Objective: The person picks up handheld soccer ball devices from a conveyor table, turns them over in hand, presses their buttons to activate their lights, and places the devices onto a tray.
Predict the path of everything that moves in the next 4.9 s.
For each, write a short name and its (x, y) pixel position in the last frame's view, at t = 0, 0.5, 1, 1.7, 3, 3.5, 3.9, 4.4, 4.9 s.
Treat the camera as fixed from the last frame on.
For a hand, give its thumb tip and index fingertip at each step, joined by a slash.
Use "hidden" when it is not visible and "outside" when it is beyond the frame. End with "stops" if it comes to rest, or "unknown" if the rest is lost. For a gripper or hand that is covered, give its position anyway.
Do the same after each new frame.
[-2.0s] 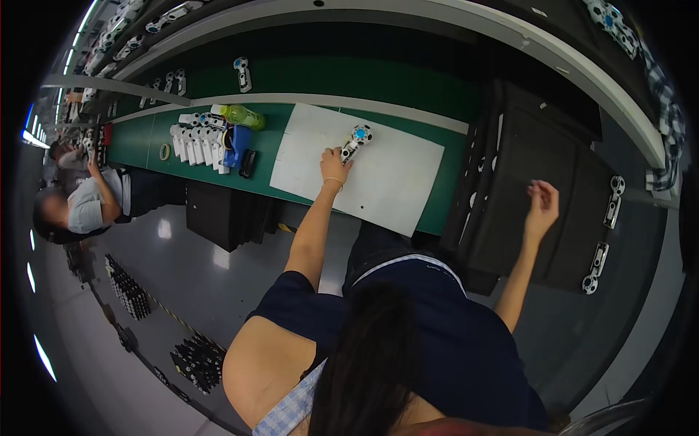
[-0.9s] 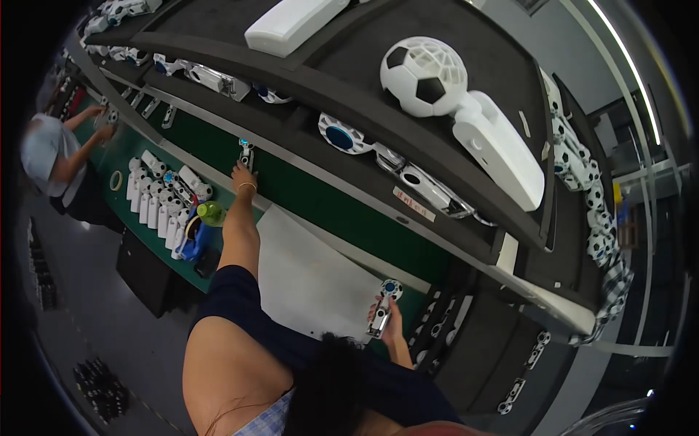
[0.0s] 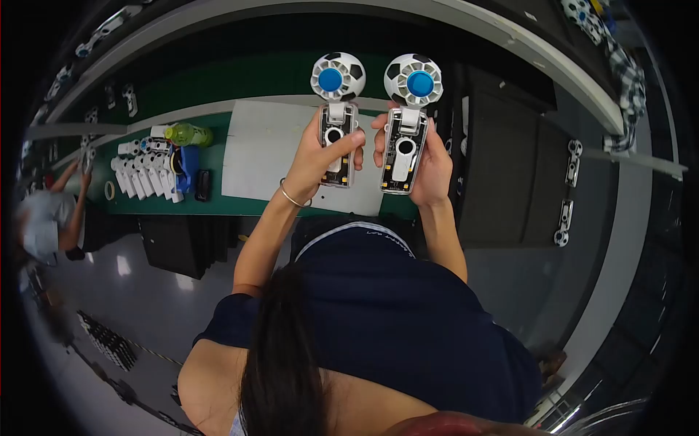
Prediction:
soccer ball handheld fan with blue center: (408, 122) (487, 179) (514, 196) (554, 209) (570, 164) stops
soccer ball handheld fan with blue center: (337, 118) (459, 150) (512, 183) (527, 224) (519, 212) (565, 212) (566, 222) stops
left hand: (364, 141)/(358, 114) (427, 136)/(459, 132) (505, 185)/(495, 162) (519, 197)/(530, 218) (513, 201)/(512, 200) (459, 186)/(432, 168) (471, 198)/(443, 171) (439, 199)/(435, 187) (287, 192)/(270, 171)
right hand: (430, 119)/(390, 105) (511, 182)/(486, 161) (531, 203)/(520, 189) (570, 213)/(558, 208) (525, 218)/(537, 192) (562, 210)/(574, 203) (564, 215)/(579, 216) (521, 132)/(540, 121) (387, 151)/(396, 131)

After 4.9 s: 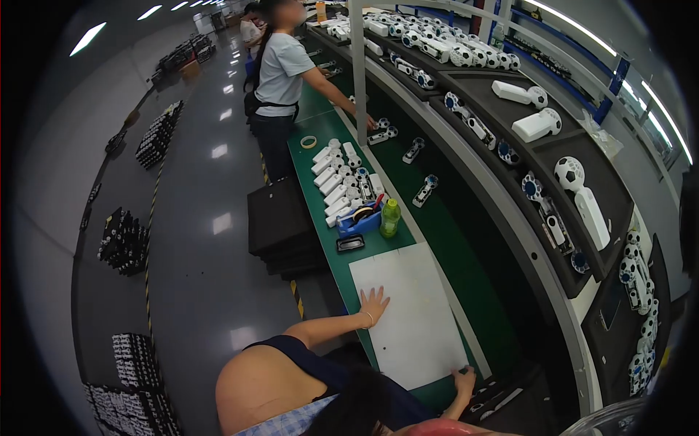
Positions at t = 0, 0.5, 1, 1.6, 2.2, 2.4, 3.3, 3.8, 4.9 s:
white rectangular mat: (408, 314) (411, 325) (406, 348) (368, 370) (373, 353) (374, 351) outside stops
soccer ball handheld fan with blue center: (426, 191) (426, 191) (426, 191) (426, 191) (426, 191) (426, 191) (485, 286) (518, 354) (479, 425)
soccer ball handheld fan with blue center: (414, 150) (414, 150) (414, 150) (414, 150) (414, 150) (414, 150) (446, 211) (462, 248) (479, 389)
left hand: (377, 318)/(388, 297) (377, 331)/(388, 309) (361, 343)/(373, 334) (343, 306)/(335, 277) (385, 269)/(396, 259) (429, 243)/(430, 231) (448, 228)/(451, 218) (459, 248)/(464, 248) (478, 372)/(483, 390)
right hand: (452, 371)/(468, 367) (435, 381)/(437, 383) (427, 398)/(433, 396) (400, 421)/(403, 418) (401, 415)/(403, 409) (411, 414)/(411, 408) (499, 332)/(488, 321) (522, 366)/(519, 344) (487, 432)/(485, 409)

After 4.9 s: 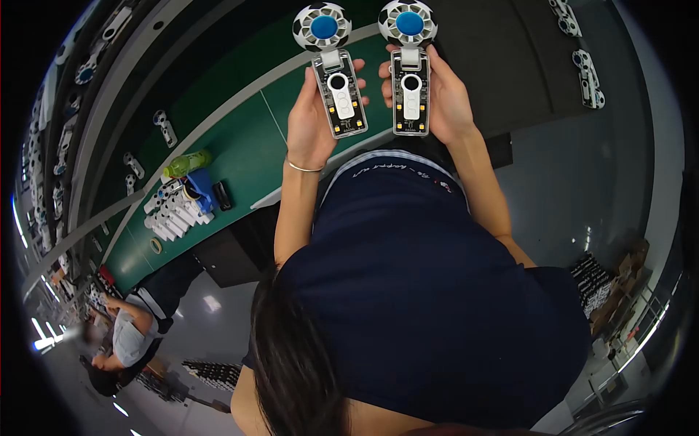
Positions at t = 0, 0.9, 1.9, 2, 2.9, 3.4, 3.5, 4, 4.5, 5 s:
soccer ball handheld fan with blue center: (410, 65) (433, 53) (552, 7) stops
soccer ball handheld fan with blue center: (334, 68) (386, 46) (339, 89) (344, 85) outside (549, 21) (558, 37) (576, 83) stops
left hand: (305, 71)/(343, 58) (372, 61)/(371, 32) (307, 72)/(350, 73) (318, 68)/(357, 70) (397, 72)/(404, 62) (341, 93)/(345, 85) (346, 90)/(350, 83) (369, 92)/(371, 85) (330, 107)/(329, 99) (306, 153)/(295, 147)
right hand: (433, 50)/(387, 51) (453, 55)/(435, 36) (553, 8)/(556, 2) (554, 6)/(557, 1) outside/(566, 7) (551, 33)/(565, 33) (559, 49)/(574, 49) (576, 95)/(592, 99) (576, 93)/(598, 107) (416, 43)/(414, 33)

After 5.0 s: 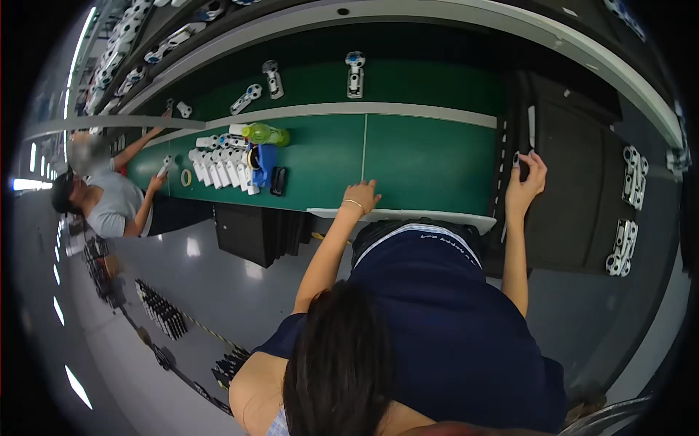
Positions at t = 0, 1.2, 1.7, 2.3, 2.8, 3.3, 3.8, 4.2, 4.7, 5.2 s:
soccer ball handheld fan with blue center: (355, 74) (366, 76) (350, 134) (381, 216) (385, 215) (403, 223) (423, 227) (431, 215) (455, 207) (473, 209)
soccer ball handheld fan with gray center: (273, 80) (285, 68) (244, 131) (276, 244) (305, 267) (340, 285) (359, 278) (366, 266) (398, 232) (420, 207)
left hand: (379, 196)/(372, 183) (322, 86)/(313, 86) (318, 121)/(334, 115) (317, 172)/(356, 181) (316, 206)/(345, 180) (335, 214)/(374, 202) (359, 206)/(395, 189) (365, 196)/(401, 179) (370, 181)/(412, 165) (385, 175)/(430, 163)
right hand: (520, 167)/(524, 158) (380, 93)/(382, 94) (414, 125)/(391, 122) (445, 156)/(401, 178) (412, 169)/(383, 178) (428, 177)/(393, 200) (448, 181)/(417, 196) (455, 175)/(427, 185) (478, 176)/(444, 179) (497, 180)/(461, 186)

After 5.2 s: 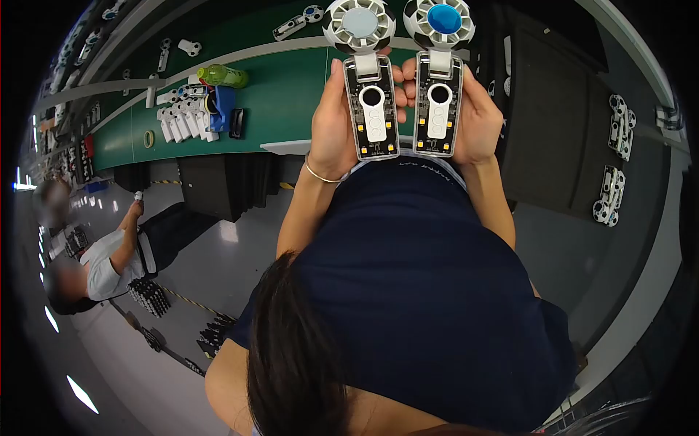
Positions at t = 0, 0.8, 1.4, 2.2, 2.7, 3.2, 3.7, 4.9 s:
soccer ball handheld fan with blue center: (438, 71) (435, 73) (472, 95) (600, 188) stops
soccer ball handheld fan with gray center: (367, 74) (371, 82) (373, 97) (406, 102) (407, 106) (514, 135) (605, 121) hidden
soccer ball handheld fan with blue center: (298, 23) (298, 23) (298, 23) (298, 23) (298, 23) (298, 23) (298, 23) outside
soccer ball handheld fan with blue center: (190, 48) (190, 48) (190, 48) (190, 48) (190, 48) (190, 48) (190, 48) (247, 8)
left hand: (331, 63)/(387, 53) (338, 72)/(388, 66) (360, 71)/(410, 88) (379, 76)/(417, 101) (414, 83)/(427, 103) (506, 94)/(505, 82) (401, 43)/(409, 46) (279, 31)/(274, 16)
right hand: (470, 68)/(423, 68) (463, 76)/(428, 58) (513, 95)/(473, 81) (599, 185)/(610, 188) (606, 177)/(617, 177) (556, 132)/(554, 123) (607, 127)/(618, 138) (419, 13)/(424, 23)

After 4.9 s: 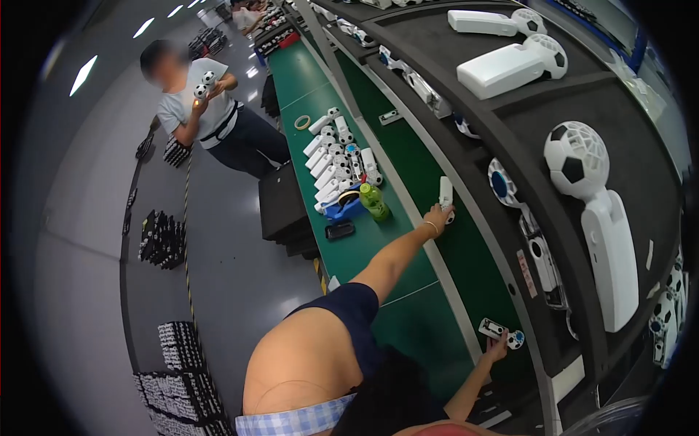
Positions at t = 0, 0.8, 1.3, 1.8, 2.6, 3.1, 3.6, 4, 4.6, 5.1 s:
soccer ball handheld fan with blue center: (501, 334) (338, 417) (318, 432) outside outside outside outside outside outside outside
soccer ball handheld fan with blue center: (447, 201) (254, 408) (236, 403) (269, 429) outside outside outside outside outside outside
left hand: (441, 223)/(454, 208) (366, 341)/(379, 361) (317, 333)/(324, 364) (355, 364)/(362, 392) (372, 406)/outside (372, 414)/outside (375, 422)/outside (373, 422)/outside (380, 419)/outside outside/(395, 412)
right hand: (508, 331)/(502, 334) (403, 390)/(411, 374) (384, 396)/(390, 391) (414, 429)/(399, 410) outside outside outside outside outside outside

